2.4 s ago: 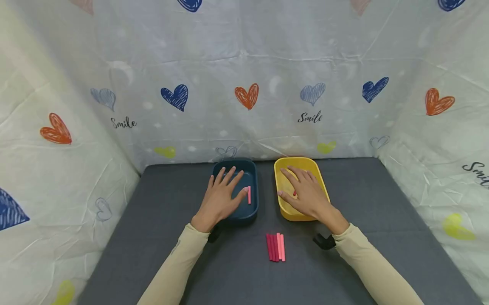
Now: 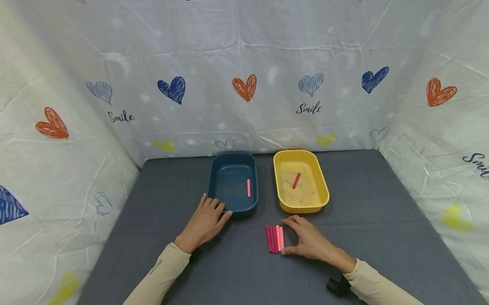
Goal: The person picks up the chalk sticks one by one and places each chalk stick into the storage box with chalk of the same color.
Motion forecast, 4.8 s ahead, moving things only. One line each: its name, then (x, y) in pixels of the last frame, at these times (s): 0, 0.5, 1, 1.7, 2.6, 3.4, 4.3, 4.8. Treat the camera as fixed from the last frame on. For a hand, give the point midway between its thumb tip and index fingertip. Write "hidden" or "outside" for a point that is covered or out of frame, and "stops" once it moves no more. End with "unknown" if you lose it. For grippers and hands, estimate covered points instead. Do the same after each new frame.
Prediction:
light pink chalk stick: (282, 239) (283, 239) (282, 237) (279, 226) (268, 198) (255, 180) (232, 173) (226, 177)
right hand: (266, 233) (266, 237) (265, 236) (263, 224) (253, 197) (240, 178) (219, 171) (212, 175)

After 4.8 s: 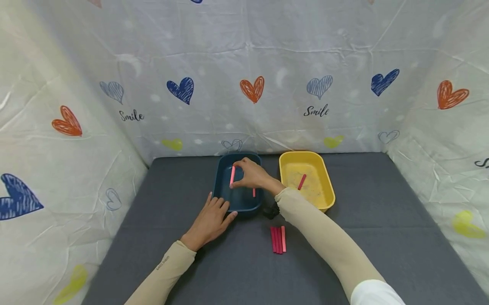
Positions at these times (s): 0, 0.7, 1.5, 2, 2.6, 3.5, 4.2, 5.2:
light pink chalk stick: (232, 177) (229, 184) (231, 187) stops
right hand: (218, 174) (215, 182) (216, 184) (215, 183) (221, 181) (237, 200) (253, 218) (266, 231)

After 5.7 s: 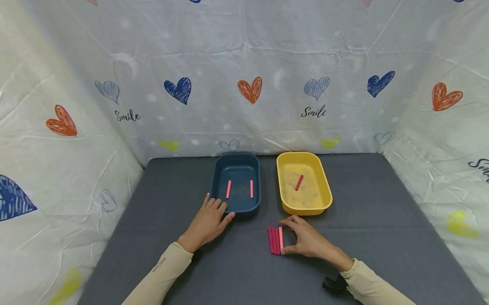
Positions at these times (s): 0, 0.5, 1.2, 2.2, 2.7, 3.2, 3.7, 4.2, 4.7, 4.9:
light pink chalk stick: (281, 239) (281, 239) (281, 240) (280, 232) (281, 217) (277, 204) (268, 191) (261, 181) (253, 175) (247, 172)
right hand: (265, 234) (265, 236) (266, 237) (265, 231) (266, 217) (263, 204) (254, 191) (247, 181) (239, 175) (234, 173)

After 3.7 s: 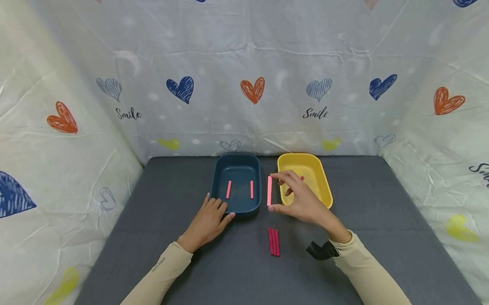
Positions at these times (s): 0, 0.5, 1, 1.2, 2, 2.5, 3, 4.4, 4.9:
light pink chalk stick: (269, 191) (263, 181) (254, 175) (248, 172) (233, 169) (228, 171) (227, 174) (224, 187) (224, 189)
right hand: (255, 191) (248, 181) (240, 175) (235, 173) (220, 169) (215, 169) (213, 173) (210, 185) (210, 183)

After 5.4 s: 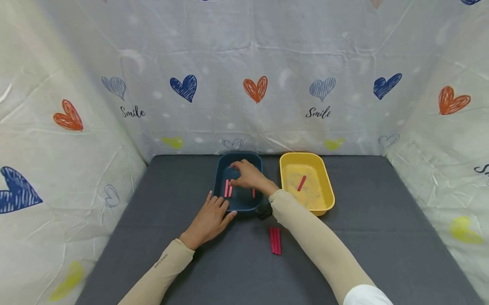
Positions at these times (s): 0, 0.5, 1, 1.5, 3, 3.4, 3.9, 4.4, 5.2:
right hand: (217, 174) (223, 173) (232, 178) (247, 184) (289, 200) (294, 203) (295, 205) (297, 208) (297, 209)

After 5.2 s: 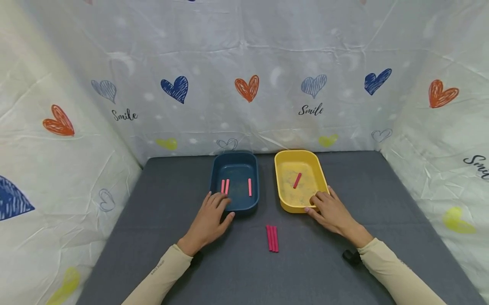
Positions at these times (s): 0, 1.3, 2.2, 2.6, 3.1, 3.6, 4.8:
dark red chalk stick: (269, 238) (269, 238) (269, 238) (269, 238) (270, 238) (268, 237) (274, 214)
left hand: (219, 206) (251, 226) (256, 232) (255, 232) (255, 235) (254, 234) (260, 212)

